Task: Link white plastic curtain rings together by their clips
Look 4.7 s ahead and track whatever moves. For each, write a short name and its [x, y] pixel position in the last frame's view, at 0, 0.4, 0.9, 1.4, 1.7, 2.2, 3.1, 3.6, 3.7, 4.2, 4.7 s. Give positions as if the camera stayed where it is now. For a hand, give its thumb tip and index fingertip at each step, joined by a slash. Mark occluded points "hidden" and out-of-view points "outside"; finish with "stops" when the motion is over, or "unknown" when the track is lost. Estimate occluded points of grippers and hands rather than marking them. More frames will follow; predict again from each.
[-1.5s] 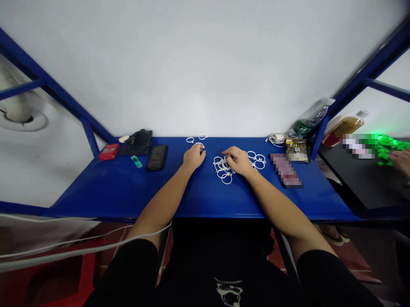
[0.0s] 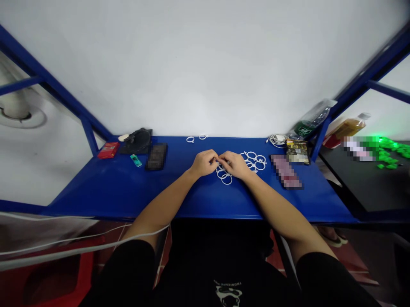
white plastic curtain ring: [190, 140] [190, 140] [196, 147] [202, 153] [205, 157] [205, 157] [204, 157] [219, 153] [223, 157] [219, 158] [218, 157]
white plastic curtain ring: [203, 137] [203, 137] [203, 137] [212, 146] [211, 141] [222, 156] hidden hidden hidden hidden hidden
left hand: [213, 160]/[216, 162] [214, 157]/[219, 156] [206, 145]/[201, 140] [210, 150]/[209, 150] [211, 147]/[211, 147] [216, 153]/[218, 156] [206, 158]/[209, 152] [216, 159]/[220, 155] [219, 162]/[224, 160] [218, 160]/[218, 152] [213, 159]/[215, 160]
right hand: [218, 160]/[218, 161] [221, 157]/[220, 159] [226, 154]/[224, 155] [225, 154]/[223, 152] [226, 154]/[222, 151] [227, 156]/[223, 155] [232, 151]/[227, 150] [226, 153]/[221, 149] [226, 152]/[221, 148] [223, 156]/[221, 155] [220, 158]/[218, 156]

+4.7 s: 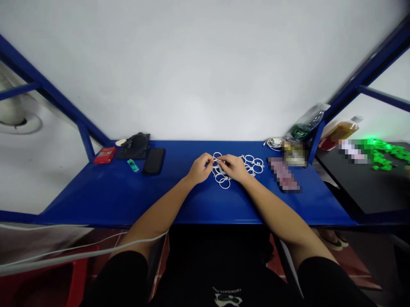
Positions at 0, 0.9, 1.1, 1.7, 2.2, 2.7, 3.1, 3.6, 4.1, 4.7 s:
pile of white curtain rings: [224, 174] [224, 174] [224, 174] [224, 174] [225, 169] [219, 161] [221, 157] [219, 153] [218, 149] [218, 149]
left hand: [210, 162]/[212, 163] [211, 157]/[214, 156] [214, 160]/[216, 157] [208, 159]/[214, 158] [222, 174]/[220, 156] [219, 173]/[215, 153] [212, 162]/[209, 163] [214, 168]/[213, 164] [210, 163]/[210, 159] [212, 165]/[212, 160]
right hand: [218, 162]/[215, 159] [220, 160]/[215, 157] [221, 158]/[217, 155] [217, 165]/[215, 156] [225, 160]/[227, 147] [220, 168]/[223, 150] [238, 169]/[244, 167] [226, 169]/[225, 164] [224, 164]/[221, 159] [222, 167]/[219, 160]

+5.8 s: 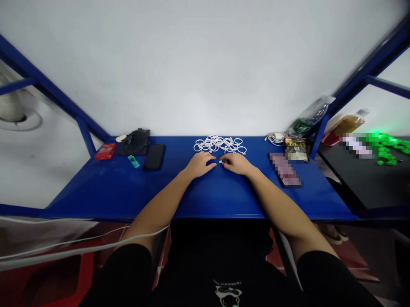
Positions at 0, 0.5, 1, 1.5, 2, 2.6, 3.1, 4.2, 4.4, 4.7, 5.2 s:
white plastic curtain ring: [223, 160] [221, 162] [221, 164] [219, 173] [222, 184] stops
white plastic curtain ring: [242, 150] [242, 150] [242, 150] [242, 148] [228, 155] [220, 162] [219, 163] [219, 174] stops
white plastic curtain ring: hidden hidden hidden hidden hidden hidden [227, 153] [216, 157] [215, 158] [216, 161] [216, 165]
left hand: [215, 164]/[216, 159] [217, 161]/[217, 162] [217, 162]/[217, 165] [220, 169]/[217, 168] [219, 165]/[220, 163] [219, 161]/[217, 163] [219, 165]/[220, 158] [217, 159]/[219, 154] [217, 161]/[217, 157] [219, 167]/[219, 159] [221, 169]/[221, 163]
right hand: [223, 164]/[219, 161] [219, 161]/[219, 163] [218, 162]/[219, 164] [249, 152]/[241, 149] [227, 158]/[225, 158] [217, 162]/[220, 163] [229, 151]/[228, 145] [224, 158]/[219, 152] [221, 159]/[218, 158] [223, 159]/[221, 162] [228, 152]/[226, 146]

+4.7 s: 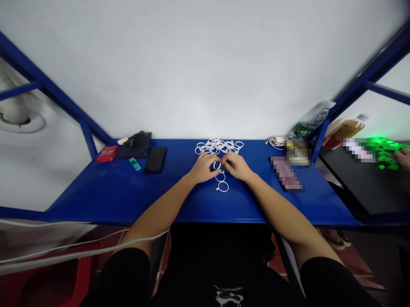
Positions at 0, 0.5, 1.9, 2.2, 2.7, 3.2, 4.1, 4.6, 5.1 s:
white plastic curtain ring: [217, 165] [217, 169] [215, 180] stops
white plastic curtain ring: hidden [227, 151] [218, 160] [218, 158] [219, 162] [220, 172] stops
white plastic curtain ring: hidden hidden hidden hidden hidden [235, 150] [216, 162] [217, 163] [216, 171]
left hand: [220, 170]/[220, 162] [222, 172]/[222, 167] [218, 162]/[218, 160] [217, 160]/[218, 160] [217, 160]/[219, 160] [222, 170]/[224, 171] [217, 162]/[218, 159] [217, 161]/[219, 162] [220, 168]/[221, 168]
right hand: [224, 163]/[222, 165] [229, 155]/[227, 150] [218, 161]/[217, 158] [220, 161]/[216, 160] [220, 161]/[220, 163] [237, 151]/[234, 148] [220, 162]/[217, 160] [219, 162]/[218, 162] [235, 149]/[233, 145]

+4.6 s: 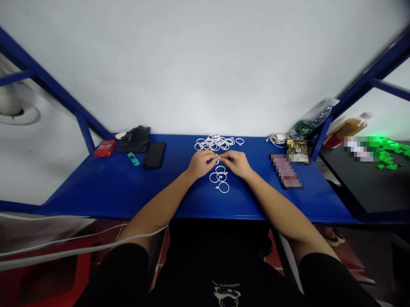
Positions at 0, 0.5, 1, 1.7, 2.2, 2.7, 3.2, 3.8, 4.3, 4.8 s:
white plastic curtain ring: [217, 159] [216, 168] [220, 173] [220, 173] [220, 173] [220, 173] hidden hidden hidden hidden
white plastic curtain ring: [240, 142] [239, 142] [236, 150] [232, 161] [218, 160] [219, 159] [211, 176] stops
white plastic curtain ring: hidden hidden hidden hidden hidden hidden [227, 153] [223, 164] [220, 160] [219, 161]
left hand: [217, 158]/[218, 159] [220, 164]/[220, 165] [221, 167]/[222, 164] [221, 168]/[222, 166] [218, 159]/[218, 158] [217, 158]/[219, 159] [212, 156]/[213, 153] [210, 159]/[212, 158] [218, 158]/[220, 157] [218, 158]/[217, 160]
right hand: [219, 158]/[218, 159] [235, 146]/[233, 142] [237, 151]/[233, 147] [233, 164]/[227, 160] [220, 159]/[217, 159] [220, 158]/[219, 159] [228, 155]/[224, 155] [222, 165]/[217, 162] [220, 159]/[218, 160] [220, 159]/[219, 162]

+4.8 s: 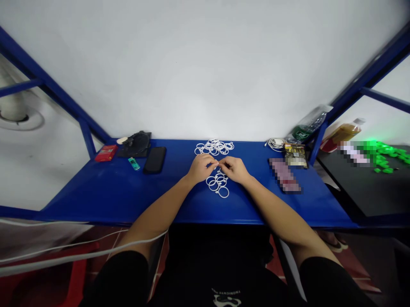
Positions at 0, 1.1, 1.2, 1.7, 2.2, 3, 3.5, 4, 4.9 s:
white plastic curtain ring: [218, 165] [219, 175] [219, 175] [219, 175] [219, 175] hidden hidden hidden hidden
white plastic curtain ring: [199, 152] [203, 158] [204, 158] [213, 160] [217, 161] [228, 174] stops
white plastic curtain ring: hidden hidden hidden hidden hidden [231, 152] [228, 156] [226, 160] [218, 160]
left hand: [218, 163]/[217, 165] [207, 160]/[208, 155] [207, 161]/[207, 156] [214, 159]/[216, 157] [218, 162]/[219, 162] [222, 174]/[223, 173] [218, 169]/[220, 169] [217, 165]/[218, 164] [214, 160]/[215, 162]
right hand: [220, 164]/[218, 167] [219, 168]/[215, 166] [219, 167]/[216, 166] [220, 164]/[217, 161] [220, 163]/[217, 163] [231, 155]/[229, 152] [228, 157]/[227, 157] [226, 161]/[224, 160] [219, 161]/[218, 154]

